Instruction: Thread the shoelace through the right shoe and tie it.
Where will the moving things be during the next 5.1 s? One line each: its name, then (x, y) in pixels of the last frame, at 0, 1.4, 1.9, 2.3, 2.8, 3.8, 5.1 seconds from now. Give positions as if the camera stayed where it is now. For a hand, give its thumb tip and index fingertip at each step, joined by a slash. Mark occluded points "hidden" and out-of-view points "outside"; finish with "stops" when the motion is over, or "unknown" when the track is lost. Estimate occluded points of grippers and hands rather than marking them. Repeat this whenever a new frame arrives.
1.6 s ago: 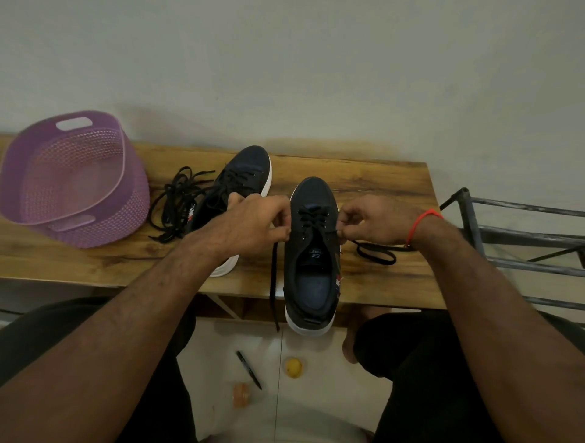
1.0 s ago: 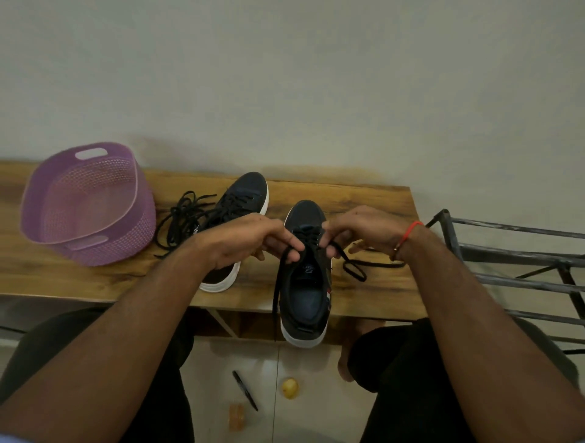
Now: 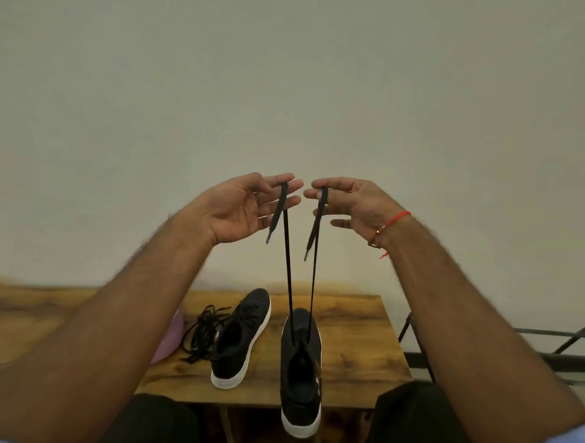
black shoelace: (301, 265) (303, 228) (301, 224) (301, 231) (307, 336) (294, 339) (285, 322)
black sneaker with white sole: (301, 373) (301, 373) (301, 373) (301, 373) (301, 373) (301, 373) (297, 358)
left hand: (274, 194)/(294, 181) (302, 96)/(297, 98) (298, 95)/(293, 91) (285, 110)/(283, 111) (270, 278)/(271, 273) (287, 345)/(289, 348) (277, 332)/(283, 325)
right hand: (313, 198)/(311, 189) (310, 90)/(311, 92) (305, 91)/(306, 92) (320, 102)/(319, 107) (331, 246)/(331, 243) (296, 344)/(298, 341) (283, 316)/(282, 315)

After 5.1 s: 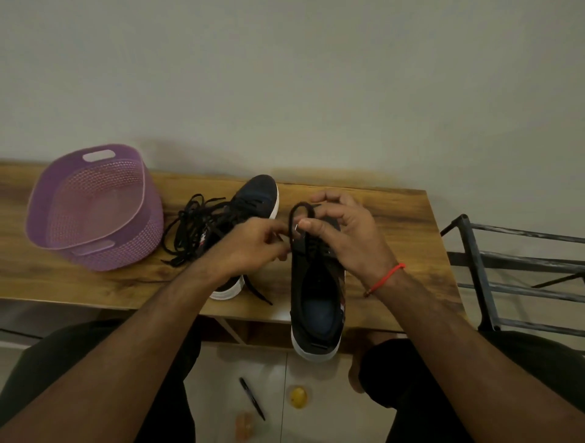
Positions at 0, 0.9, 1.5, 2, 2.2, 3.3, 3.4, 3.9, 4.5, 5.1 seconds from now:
black shoelace: (302, 230) (285, 199) (300, 259) (308, 257) (308, 258) (323, 258) stops
left hand: (289, 242)/(298, 232) (275, 176)/(289, 175) (272, 287)/(278, 276) (277, 246)/(277, 246) (294, 213)/(291, 210) (330, 258)/(326, 239) (329, 256)/(326, 239) (330, 256)/(329, 241) (331, 262)/(328, 241) (326, 265)/(320, 218)
right hand: (300, 225)/(298, 223) (305, 229)/(297, 220) (333, 232)/(309, 225) (326, 244)/(334, 247) (315, 266)/(339, 262) (333, 258)/(333, 265) (333, 258)/(332, 264) stops

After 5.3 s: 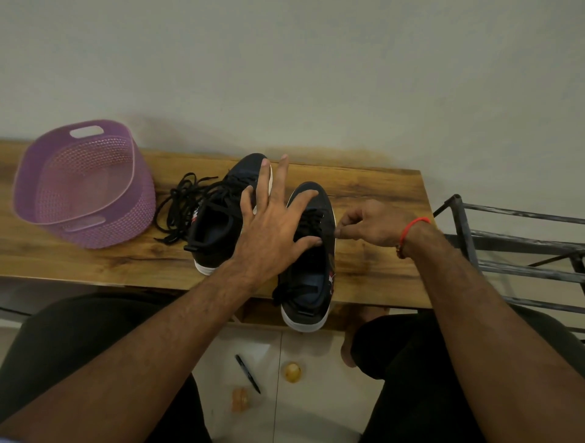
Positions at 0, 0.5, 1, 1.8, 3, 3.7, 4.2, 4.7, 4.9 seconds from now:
black shoelace: (314, 230) (314, 232) (319, 238) (314, 236) (312, 234) (321, 228) (351, 114) outside outside
left hand: (320, 242)/(310, 193) (319, 252)/(298, 173) (317, 252)/(296, 172) (315, 254)/(298, 180) (282, 235)/(285, 237) (277, 198)/(309, 215) outside unknown
right hand: (337, 231)/(339, 236) (332, 241)/(339, 241) (348, 247)/(353, 247) (324, 244)/(326, 240) (334, 236)/(328, 234) (345, 166)/(334, 210) outside unknown

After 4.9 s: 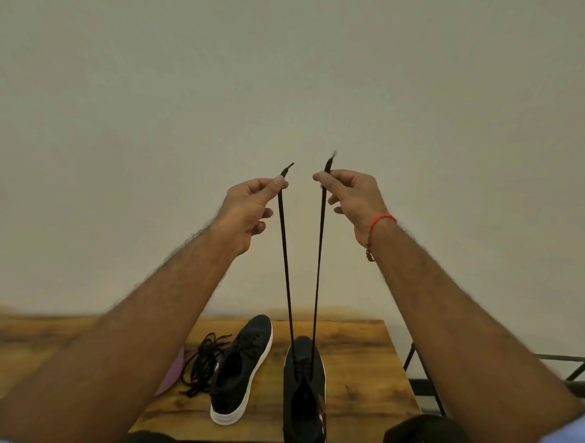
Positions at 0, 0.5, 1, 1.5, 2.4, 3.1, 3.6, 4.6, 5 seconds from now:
black shoelace: (303, 269) (304, 270) (304, 268) (302, 268) (308, 373) (297, 352) (298, 349) stops
left hand: (282, 177)/(284, 186) (293, 173)/(296, 172) (301, 160)/(299, 158) (294, 155)/(291, 153) (272, 343)/(274, 342) (296, 335)/(296, 328) (288, 332)/(292, 329) (301, 345)/(298, 332) (289, 336)/(291, 332)
right hand: (318, 173)/(315, 179) (313, 160)/(311, 165) (309, 153)/(309, 153) (305, 153)/(304, 151) (332, 310)/(328, 315) (293, 343)/(289, 338) (293, 338)/(287, 335) (295, 335)/(292, 334) (296, 331)/(294, 333)

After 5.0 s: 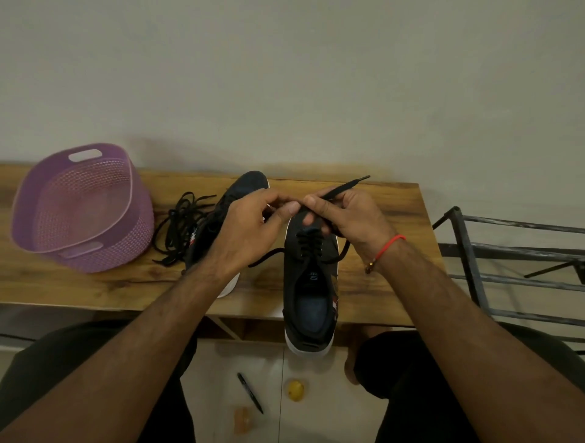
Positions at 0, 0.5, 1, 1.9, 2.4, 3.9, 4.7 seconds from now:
black shoelace: (308, 219) (307, 227) (303, 225) (302, 202) (305, 230) (309, 234) (313, 243)
left hand: (295, 206)/(299, 199) (296, 212)/(296, 216) (289, 204)/(289, 212) (275, 200)/(271, 212) (278, 231)/(287, 201) (283, 236)/(285, 228) (296, 246)/(305, 231)
right hand: (307, 198)/(303, 201) (300, 221)/(296, 210) (303, 226)/(296, 218) (361, 176)/(352, 184) (324, 225)/(314, 208) (334, 234)/(331, 233) (330, 240)/(327, 241)

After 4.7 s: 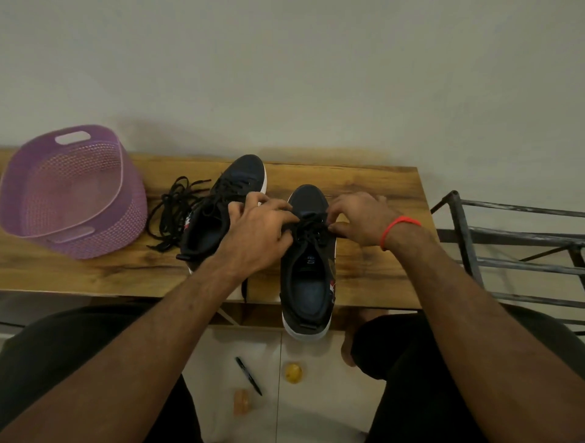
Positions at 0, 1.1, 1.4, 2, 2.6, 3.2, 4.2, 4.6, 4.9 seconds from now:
black shoelace: (311, 227) (313, 239) (311, 239) (310, 240) (312, 235) (309, 224) (310, 203) (304, 211) (302, 216)
black sneaker with white sole: (308, 263) (308, 263) (308, 263) (308, 263) (312, 257) (312, 250) stops
left hand: (293, 229)/(302, 215) (295, 243)/(297, 232) (296, 242)/(291, 239) (298, 242)/(298, 238) (286, 236)/(281, 232) (293, 211)/(289, 236) (305, 195)/(318, 194) (286, 239)/(279, 257) (295, 212)/(298, 208)
right hand: (327, 224)/(325, 225) (329, 240)/(330, 237) (329, 246)/(330, 247) (321, 246)/(326, 248) (342, 234)/(346, 234) (323, 219)/(329, 233) (305, 209)/(303, 218) (313, 199)/(311, 213) (313, 205)/(311, 209)

